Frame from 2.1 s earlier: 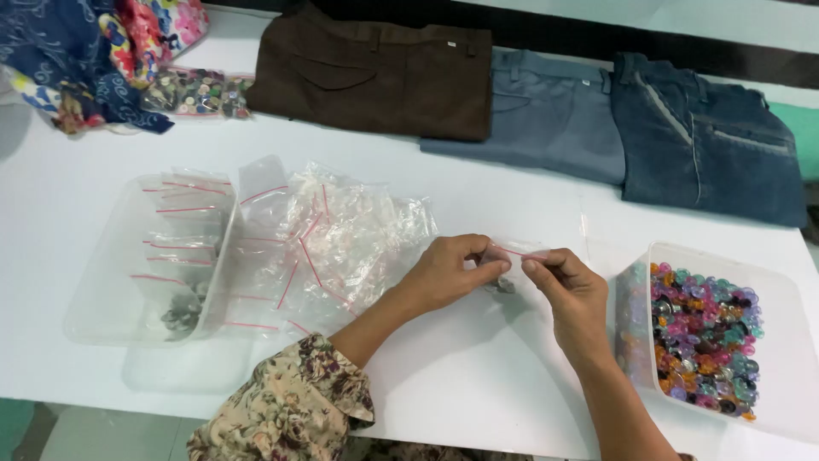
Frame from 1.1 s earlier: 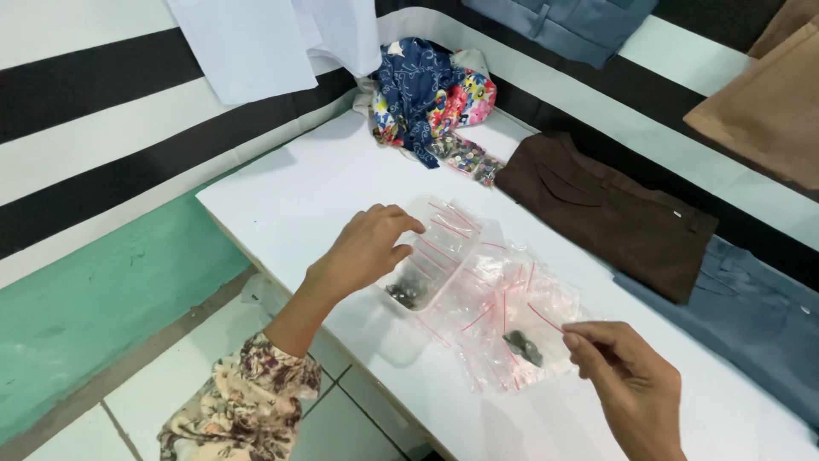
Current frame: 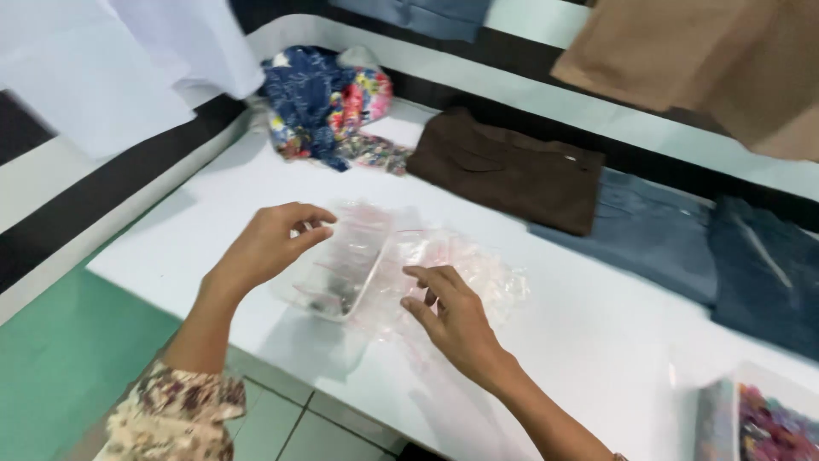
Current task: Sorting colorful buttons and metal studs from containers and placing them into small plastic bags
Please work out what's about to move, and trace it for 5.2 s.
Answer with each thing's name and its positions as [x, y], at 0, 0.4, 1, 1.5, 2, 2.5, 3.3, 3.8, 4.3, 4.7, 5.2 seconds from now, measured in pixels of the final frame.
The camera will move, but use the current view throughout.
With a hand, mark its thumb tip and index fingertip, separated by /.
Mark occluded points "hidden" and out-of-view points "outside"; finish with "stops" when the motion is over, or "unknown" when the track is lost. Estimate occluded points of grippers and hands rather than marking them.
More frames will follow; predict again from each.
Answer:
left hand: [327, 233]/[332, 218] [563, 313]/[570, 309] [751, 430]/[768, 411] [805, 443]/[816, 447] outside outside [753, 439]/[765, 445] [760, 454]/[775, 436] [786, 428]/[793, 428] outside outside
right hand: [406, 303]/[407, 272] [643, 412]/[632, 383] outside outside outside outside outside outside outside outside outside

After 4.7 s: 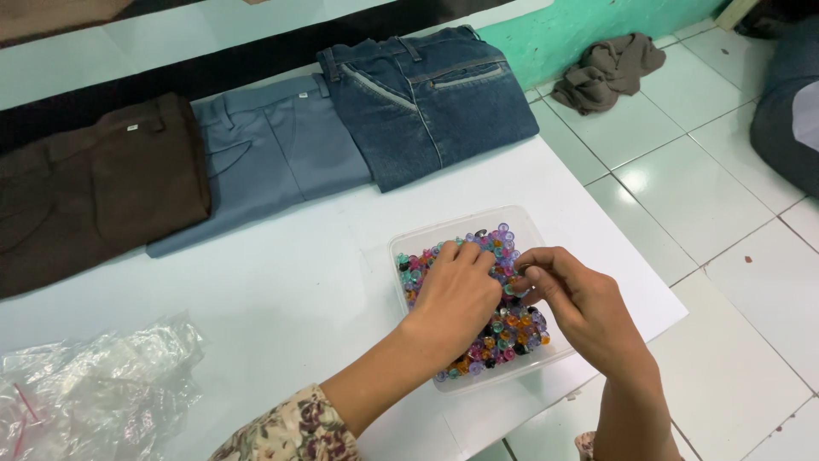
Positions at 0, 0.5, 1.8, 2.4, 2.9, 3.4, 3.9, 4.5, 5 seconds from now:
dark metal stud: hidden hidden hidden hidden hidden hidden hidden [317, 335] [302, 373]
left hand: [475, 294]/[479, 295] [474, 306]/[474, 305] [303, 347]/[299, 360] [309, 341]/[307, 312] [468, 308]/[486, 293] [447, 280]/[443, 268] [437, 283]/[441, 271] [304, 331]/[314, 337] [281, 370]/[286, 377]
right hand: [529, 272]/[514, 264] [521, 277]/[508, 270] [313, 350]/[308, 337] [346, 404]/[329, 378] [536, 320]/[507, 303] [480, 274]/[467, 261] [479, 280]/[466, 272] [463, 278]/[455, 265] [311, 366]/[302, 361]

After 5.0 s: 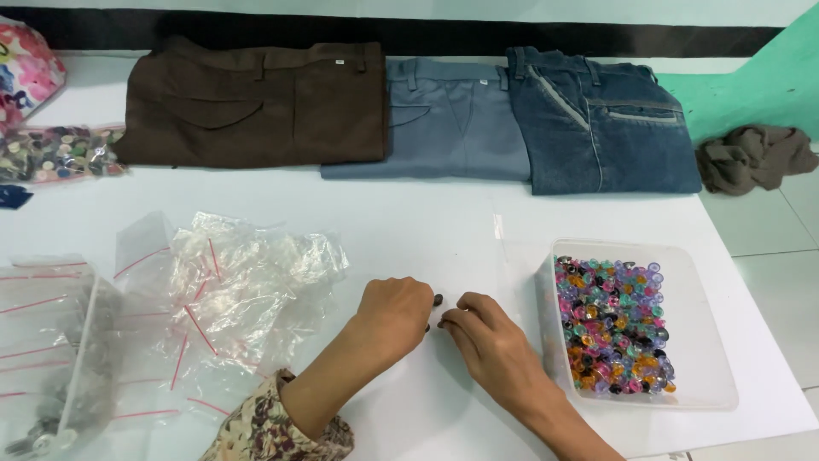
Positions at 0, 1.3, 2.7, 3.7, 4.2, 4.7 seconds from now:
dark metal stud: hidden hidden hidden hidden [491, 374] [443, 347]
left hand: [401, 318]/[409, 326] [572, 312]/[579, 318] [588, 307]/[583, 312] [564, 304]/[578, 302] [413, 336]/[425, 354] [417, 334]/[424, 337]
right hand: [453, 324]/[446, 317] [632, 332]/[615, 313] [657, 321]/[629, 314] [653, 331]/[621, 312] [500, 381]/[486, 366] [457, 348]/[440, 339]

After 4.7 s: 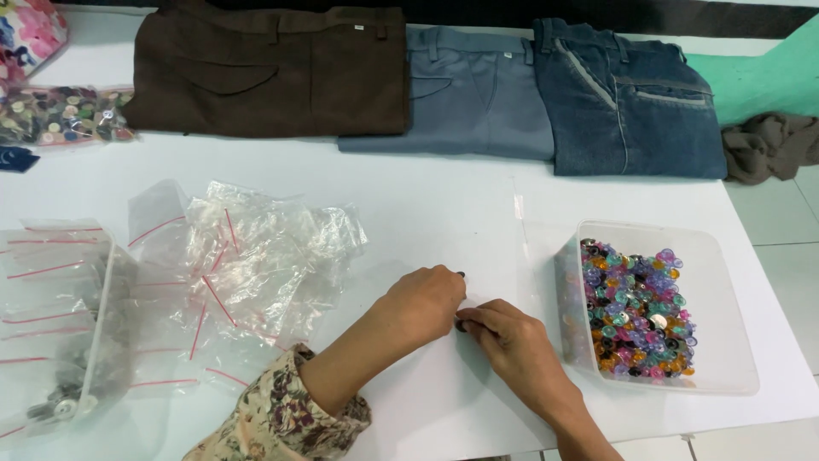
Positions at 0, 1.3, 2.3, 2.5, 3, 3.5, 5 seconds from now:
dark metal stud: hidden hidden hidden hidden hidden [455, 243] [445, 263]
dark metal stud: hidden hidden hidden hidden hidden [641, 259] [457, 258]
left hand: [433, 312]/[441, 315] [650, 296]/[660, 291] [660, 291]/[665, 272] [651, 292]/[664, 269] [631, 277]/[649, 265] [430, 240]/[451, 249] [571, 347]/[596, 358]
right hand: [475, 327]/[457, 317] [647, 301]/[638, 303] [681, 286]/[666, 278] [664, 296]/[659, 287] [648, 303]/[649, 299] [648, 265]/[654, 263] [653, 320]/[646, 311]

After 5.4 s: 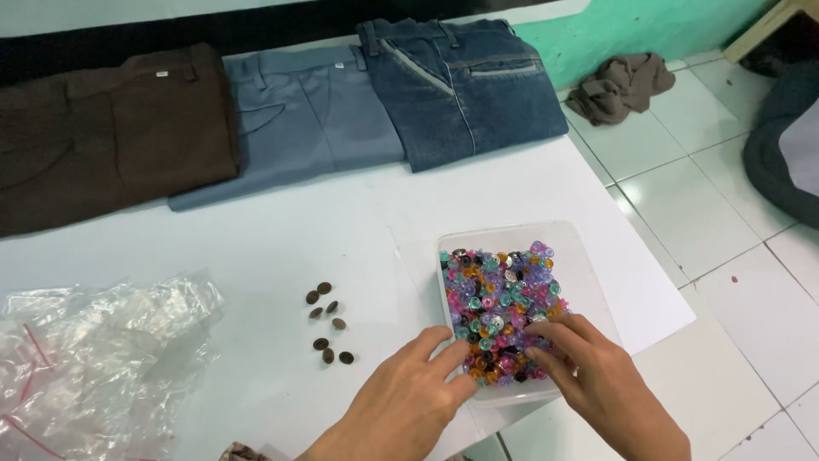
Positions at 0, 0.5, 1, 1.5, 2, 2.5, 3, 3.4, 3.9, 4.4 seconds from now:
left hand: [444, 384]/[449, 396] [471, 392]/[469, 395] [487, 360]/[492, 346] [480, 344]/[492, 329] [478, 355]/[497, 349] stops
right hand: [533, 355]/[524, 332] [511, 317]/[506, 302] [497, 352]/[502, 350] [534, 318]/[524, 298] [508, 313]/[510, 307] [521, 364]/[512, 343] [529, 324]/[520, 314] [550, 328]/[548, 332] [545, 314]/[532, 291] [496, 298]/[494, 279]

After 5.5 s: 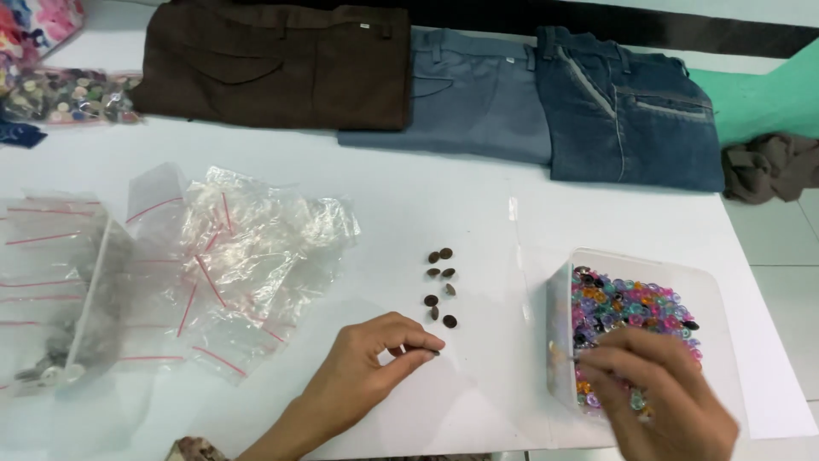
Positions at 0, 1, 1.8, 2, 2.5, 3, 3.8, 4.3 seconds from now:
dark metal stud: [434, 351] hidden [432, 328] [432, 328] [432, 328] [432, 328] hidden hidden
dark metal stud: [575, 360] hidden [440, 331] [440, 331] [440, 331] [440, 331] hidden hidden
empty clear zip bag with red seal: [233, 343] [233, 343] [239, 391] [249, 404] [340, 376] [425, 271] [415, 289] [413, 292]
left hand: [428, 353]/[442, 349] [356, 372]/[365, 360] [209, 442]/[215, 431] [186, 438]/[197, 425] [325, 407]/[330, 358] [430, 259]/[425, 257] [421, 279]/[415, 261] [408, 316]/[432, 255]
right hand: [577, 372]/[588, 355] [412, 351]/[407, 345] [254, 441]/[247, 405] outside/[250, 442] [364, 364]/[362, 355] [440, 266]/[440, 251] [414, 290]/[419, 289] [415, 298]/[409, 296]

